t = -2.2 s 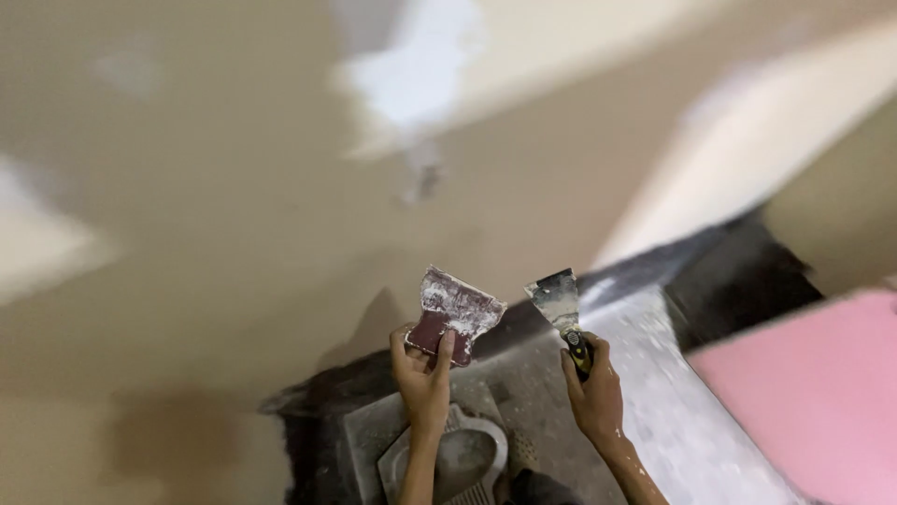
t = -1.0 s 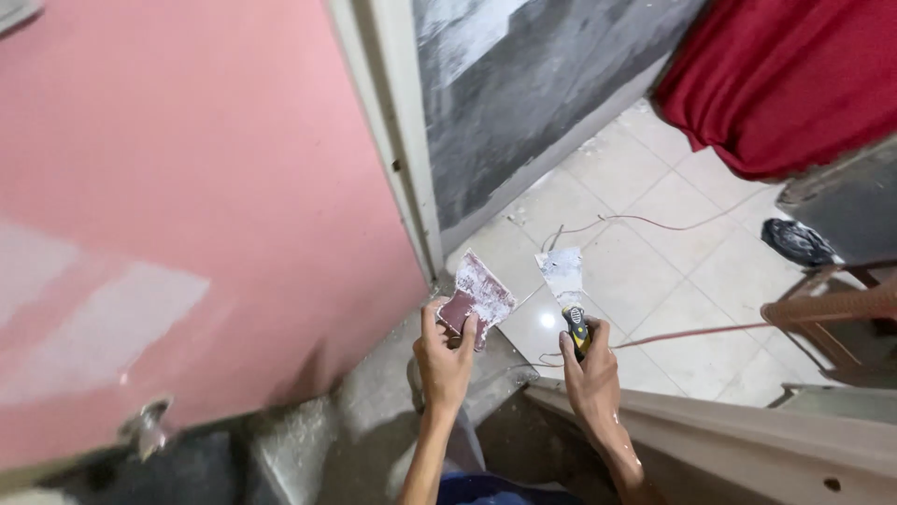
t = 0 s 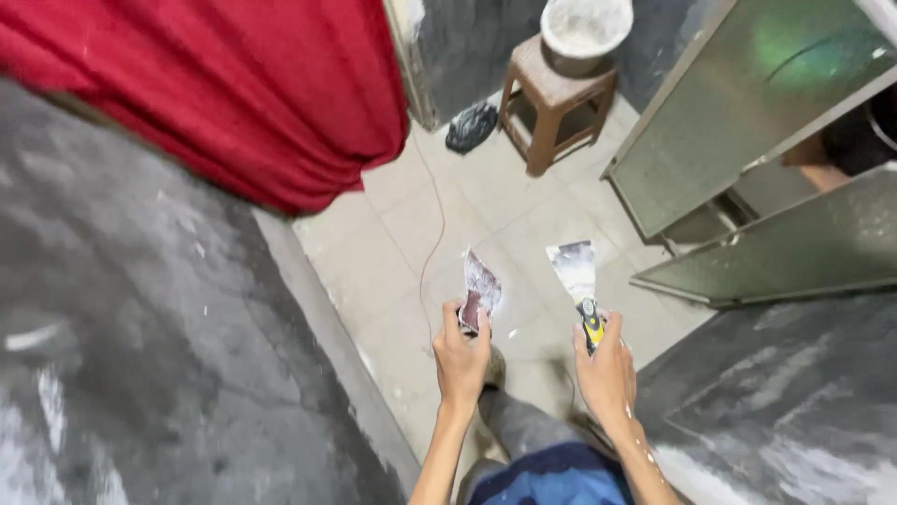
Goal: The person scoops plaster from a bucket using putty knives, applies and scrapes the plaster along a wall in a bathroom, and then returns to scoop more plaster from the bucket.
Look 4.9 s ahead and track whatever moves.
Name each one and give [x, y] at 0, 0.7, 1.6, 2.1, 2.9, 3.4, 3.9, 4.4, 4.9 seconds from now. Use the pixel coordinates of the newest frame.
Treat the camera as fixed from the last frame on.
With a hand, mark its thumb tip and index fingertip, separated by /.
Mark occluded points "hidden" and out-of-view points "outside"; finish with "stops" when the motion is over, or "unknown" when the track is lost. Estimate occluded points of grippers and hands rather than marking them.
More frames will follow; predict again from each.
maroon plastic scraper: [478, 290] [515, 31] [555, 4] outside [569, 16] [567, 22] stops
metal putty knife with black and yellow handle: [582, 290] [600, 66] [599, 39] [575, 59] [573, 68] [573, 75] [587, 64] [569, 76] [570, 71]
white plaster bucket: [584, 28] [584, 28] [592, 22] [590, 40] [588, 64] [587, 70] stops
left hand: [483, 314]/[465, 304] [511, 39]/[500, 34] outside outside [569, 22]/[570, 17] [565, 28]/[565, 25] stops
right hand: [578, 328]/[599, 316] [591, 87]/[612, 84] [599, 47]/[608, 49] [576, 70]/[577, 64] [580, 77]/[580, 71] [582, 77]/[578, 78] [596, 72]/[595, 66] [585, 76]/[586, 77] [579, 77]/[579, 77]

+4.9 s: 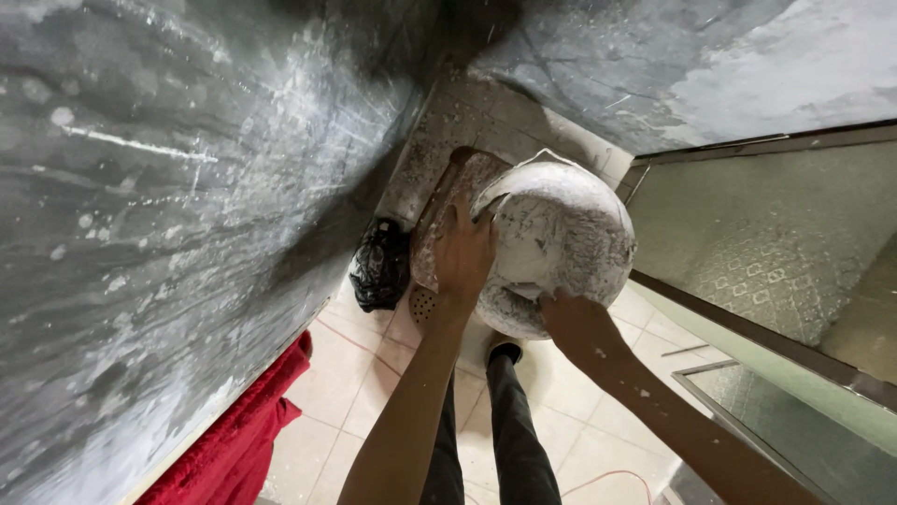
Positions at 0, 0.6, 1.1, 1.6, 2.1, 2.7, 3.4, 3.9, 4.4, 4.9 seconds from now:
metal putty knife with black and yellow handle: [533, 293] [525, 288] [521, 282] [517, 285] [517, 277] [540, 256] [527, 285] [520, 270] [539, 236] [520, 277]
right hand: [558, 314]/[555, 304] [542, 313]/[543, 309] [535, 312]/[534, 302] [527, 307]/[535, 304] [528, 302]/[529, 291] [550, 264]/[557, 267] [546, 304]/[537, 287] [539, 293]/[535, 273] [551, 258]/[552, 243] [542, 298]/[528, 277]

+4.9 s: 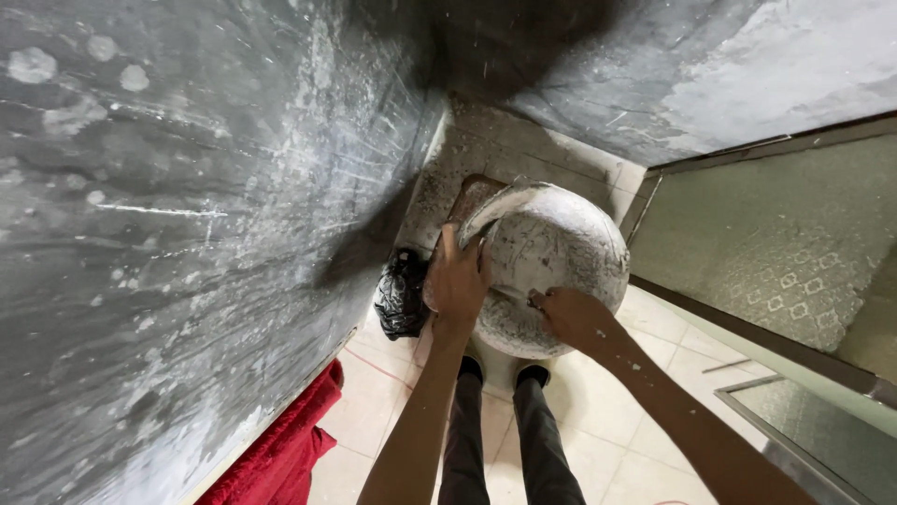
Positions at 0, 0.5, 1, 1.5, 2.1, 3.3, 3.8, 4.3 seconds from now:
metal putty knife with black and yellow handle: [526, 297] [532, 303] [531, 271] [524, 293] [546, 313] [536, 308] [545, 305] [549, 309]
right hand: [549, 316]/[534, 296] [549, 319]/[537, 298] [534, 280]/[536, 271] [534, 310]/[531, 293] [556, 329]/[557, 313] [563, 337]/[561, 335] [558, 316]/[574, 323] [561, 316]/[570, 317]

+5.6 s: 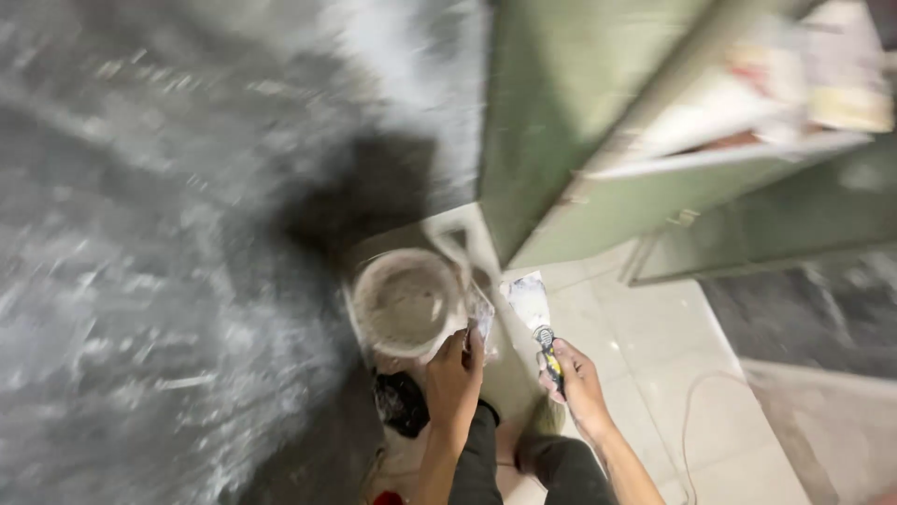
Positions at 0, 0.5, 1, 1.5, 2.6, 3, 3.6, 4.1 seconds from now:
maroon plastic scraper: [479, 313] [883, 495] outside outside outside outside outside outside
metal putty knife with black and yellow handle: [538, 324] outside outside outside outside outside outside outside
left hand: [474, 336]/[472, 333] outside outside outside outside outside outside outside
right hand: [558, 344]/[543, 361] outside outside outside outside outside outside outside

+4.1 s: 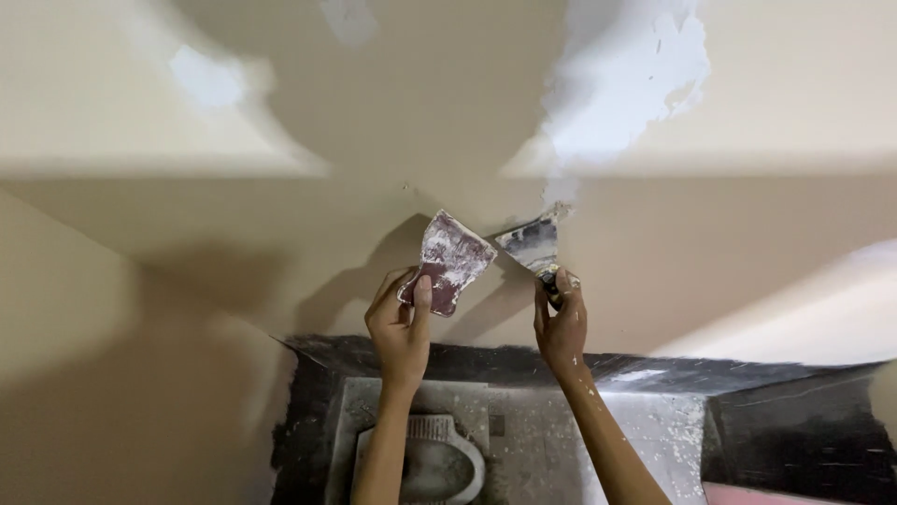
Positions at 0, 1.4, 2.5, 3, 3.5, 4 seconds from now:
maroon plastic scraper: [448, 262] [453, 235] [451, 242] [453, 247] stops
metal putty knife with black and yellow handle: [540, 255] [540, 259] [548, 256] [545, 263] [555, 271] [555, 269]
left hand: [425, 281]/[430, 273] [426, 242]/[427, 241] [422, 251]/[427, 258] [425, 259]/[430, 265] stops
right hand: [538, 285]/[560, 269] [531, 297]/[554, 280] [535, 290]/[561, 276] [535, 299]/[559, 285] [546, 303]/[570, 293] [541, 303]/[565, 295]

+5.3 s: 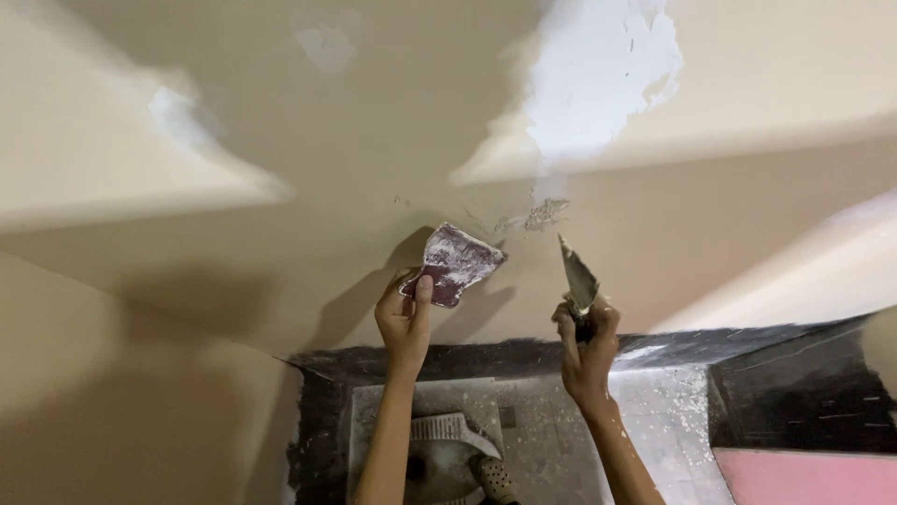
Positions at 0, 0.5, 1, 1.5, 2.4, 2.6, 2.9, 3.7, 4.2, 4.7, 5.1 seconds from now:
maroon plastic scraper: [453, 264] [448, 259] [450, 259] [456, 266] [491, 313] [474, 319] [476, 317] [431, 305] [411, 281] stops
metal putty knife with black and yellow handle: [579, 285] [542, 259] [539, 256] [550, 271] [533, 359] [553, 316] [544, 323] [533, 299] [531, 262] [542, 270] [533, 251]
left hand: [426, 280]/[433, 274] [420, 275]/[429, 274] [420, 275]/[429, 268] [423, 281]/[430, 284] [464, 319]/[466, 338] [450, 333]/[456, 352] [467, 339]/[461, 328] [420, 327]/[417, 321] [397, 301]/[394, 292] [397, 300]/[395, 291] [400, 302]/[401, 295]
right hand: [565, 311]/[582, 298] [540, 290]/[555, 276] [535, 289]/[554, 275] [540, 297]/[560, 287] [527, 372]/[540, 351] [560, 351]/[556, 348] [544, 365]/[538, 362] [544, 345]/[538, 322] [542, 293]/[557, 271] [549, 300]/[566, 279] [542, 284]/[558, 268]

